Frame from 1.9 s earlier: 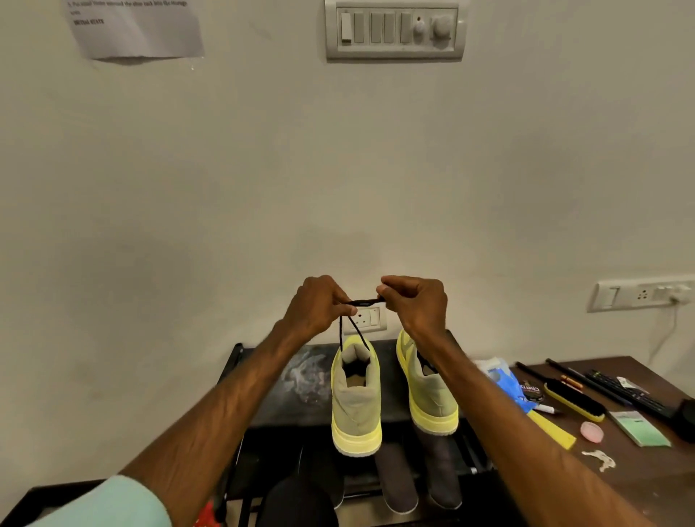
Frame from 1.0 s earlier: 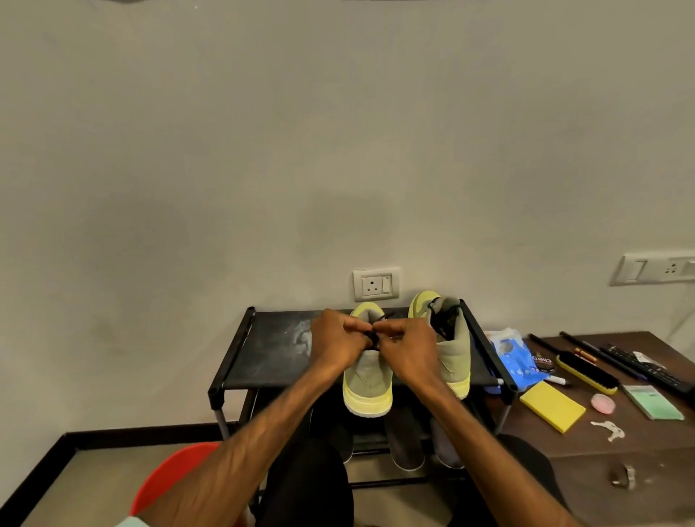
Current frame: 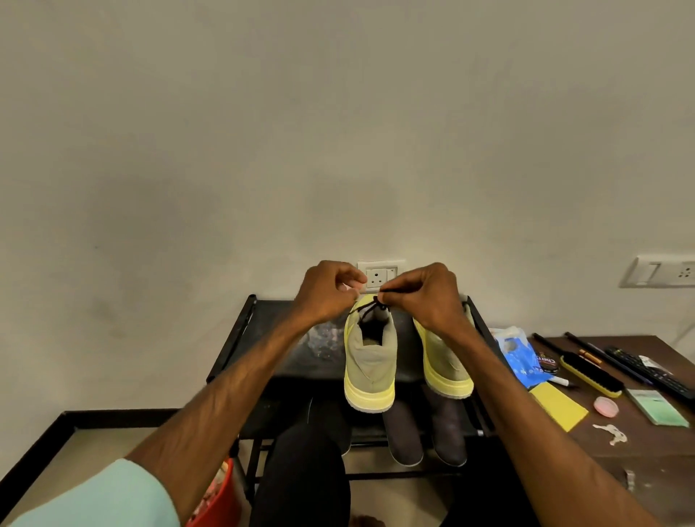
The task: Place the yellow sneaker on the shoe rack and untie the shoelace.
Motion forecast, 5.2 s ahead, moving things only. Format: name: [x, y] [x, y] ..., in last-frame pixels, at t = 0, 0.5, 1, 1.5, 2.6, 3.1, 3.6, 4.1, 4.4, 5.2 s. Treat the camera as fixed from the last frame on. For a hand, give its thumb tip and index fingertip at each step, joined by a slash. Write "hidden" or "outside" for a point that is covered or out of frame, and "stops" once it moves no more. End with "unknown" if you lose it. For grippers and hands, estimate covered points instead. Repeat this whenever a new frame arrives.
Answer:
black shoelace: [372, 304] [370, 306] [373, 317] [368, 318] [375, 313] [374, 311] [375, 312] [376, 310] stops
left hand: [358, 292]/[365, 283] [366, 309]/[388, 307] [370, 323]/[381, 319] [368, 334]/[367, 328] [368, 331]/[354, 317] [377, 317]/[355, 309] [374, 323]/[372, 322] [366, 314]/[360, 314] [383, 330]/[371, 332] [383, 370]/[362, 355]
right hand: [382, 298]/[384, 286] [382, 303]/[381, 292] [379, 331]/[376, 320] [378, 327]/[374, 330] [383, 324]/[389, 310] [378, 328]/[384, 309] [378, 318]/[382, 316] [371, 325]/[377, 319] [389, 315]/[408, 305] [419, 348]/[437, 340]

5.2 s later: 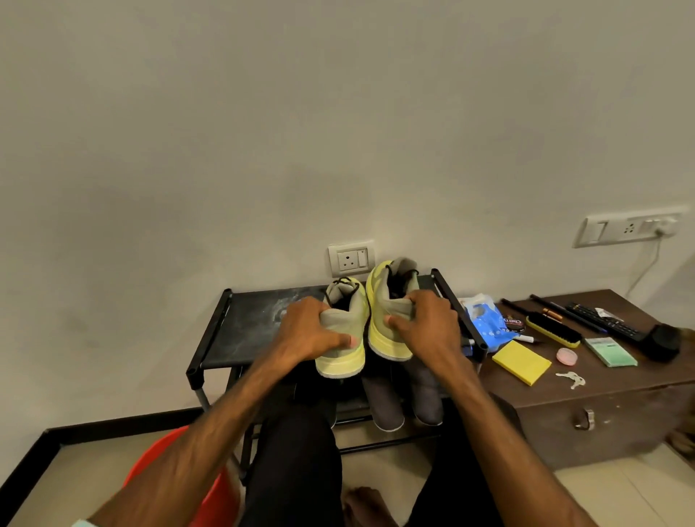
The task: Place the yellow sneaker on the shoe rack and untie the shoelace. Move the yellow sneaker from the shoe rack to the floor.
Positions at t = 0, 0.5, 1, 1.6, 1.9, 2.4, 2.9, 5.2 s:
yellow and grey sneaker: [343, 327] [185, 355] outside outside outside outside outside hidden
yellow and grey sneaker: [392, 309] [251, 320] outside outside outside outside outside hidden
black shoelace: [344, 283] [188, 293] outside outside outside outside hidden hidden
left hand: [355, 343]/[334, 331] [203, 379]/[182, 359] outside outside outside outside outside unknown
right hand: [387, 318]/[404, 310] [252, 347]/[248, 334] outside outside outside outside outside outside

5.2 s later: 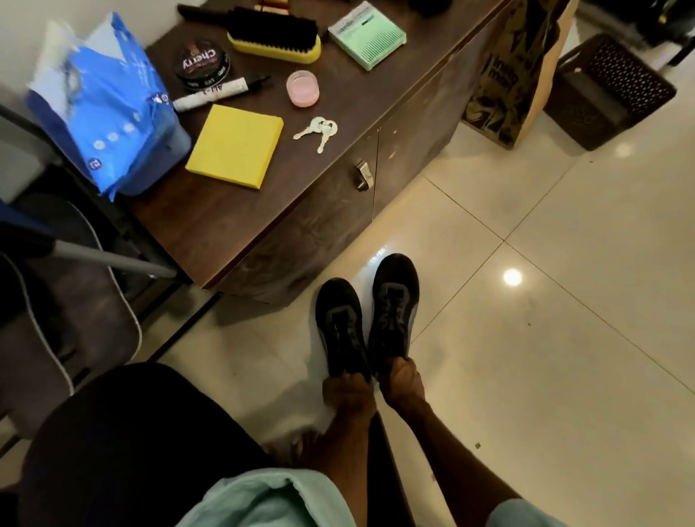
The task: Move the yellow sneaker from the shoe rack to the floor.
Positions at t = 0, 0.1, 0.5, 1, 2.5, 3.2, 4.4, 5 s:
black and grey sneaker: hidden [342, 330] [349, 331] [242, 339] outside outside outside outside
black and grey sneaker: [393, 312] [394, 311] [394, 310] [371, 346] outside outside outside outside
right hand: [379, 372]/[391, 367] [378, 371]/[392, 364] [383, 341]/[398, 320] [314, 508]/[356, 411] unknown

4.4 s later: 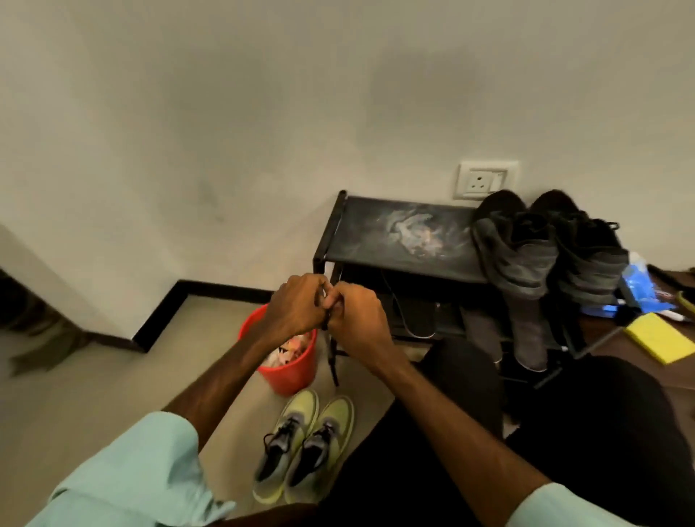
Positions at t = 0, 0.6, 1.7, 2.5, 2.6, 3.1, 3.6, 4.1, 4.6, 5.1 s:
yellow and grey sneaker: [285, 446] [285, 446] [291, 439] [242, 434] [231, 422] [186, 321] [345, 208] [407, 239] [395, 231] [397, 235]
yellow and grey sneaker: [320, 448] [320, 448] [324, 439] [291, 418] [283, 410] [253, 308] [416, 193] [466, 228] [447, 227] [450, 234]
black shoelace: [281, 435] [281, 435] [281, 435] [248, 389] [241, 376] [174, 257] [351, 135] [420, 186] [407, 184] [410, 189]
left hand: [329, 314]/[331, 305] [284, 440]/[279, 435] [272, 498]/[267, 491] [255, 428]/[235, 413] [248, 419]/[226, 401] [205, 331]/[158, 316] [392, 222]/[346, 209] [439, 239]/[409, 225] [419, 232]/[395, 222] [420, 244]/[397, 225]
right hand: [335, 316]/[324, 312] [306, 435]/[307, 431] [293, 502]/[312, 470] [268, 432]/[289, 403] [261, 429]/[285, 399] [238, 345]/[254, 311] [417, 233]/[418, 199] [470, 249]/[474, 224] [449, 249]/[454, 224] [446, 257]/[460, 227]

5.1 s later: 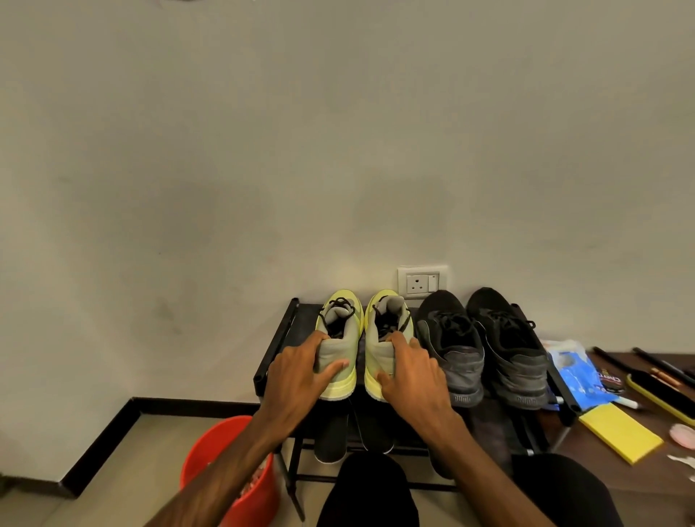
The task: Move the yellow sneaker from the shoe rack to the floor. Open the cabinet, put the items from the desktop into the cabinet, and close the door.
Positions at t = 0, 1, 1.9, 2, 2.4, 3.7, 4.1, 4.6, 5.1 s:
black shoelace: [339, 304] [337, 308] [360, 321] [360, 321] hidden hidden hidden hidden hidden
left hand: [350, 360]/[329, 340] [338, 347]/[329, 321] [665, 438]/[656, 426] outside outside outside outside outside outside
right hand: [378, 370]/[389, 338] [396, 377]/[394, 336] [686, 431]/[670, 429] outside outside outside outside outside outside

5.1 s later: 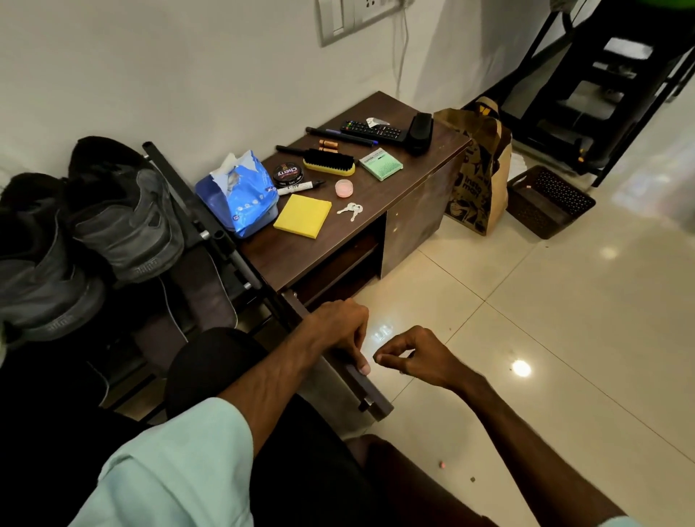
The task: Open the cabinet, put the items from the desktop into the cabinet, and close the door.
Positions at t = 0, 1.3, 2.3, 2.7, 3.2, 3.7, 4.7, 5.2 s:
brown cabinet door with metal latch: [331, 356] [337, 376] stops
brown cabinet door: [418, 215] [436, 202] [507, 205] stops
bunch of silver keys: [351, 210] [351, 210] [351, 210] [351, 210] [351, 210] [355, 217] [372, 234] [386, 267]
left hand: [371, 367]/[351, 351] [366, 291]/[364, 268] [424, 245]/[430, 223] [403, 222]/[403, 203] [317, 238]/[320, 229] [309, 236]/[311, 229] [357, 189]/[349, 174] [371, 292]/[368, 279]
right hand: [378, 356]/[374, 355] [405, 273]/[392, 255] [470, 248]/[500, 215] [404, 208]/[402, 206] [361, 227]/[365, 213] [359, 213]/[361, 214] [376, 235]/[378, 234] [390, 270]/[392, 269]

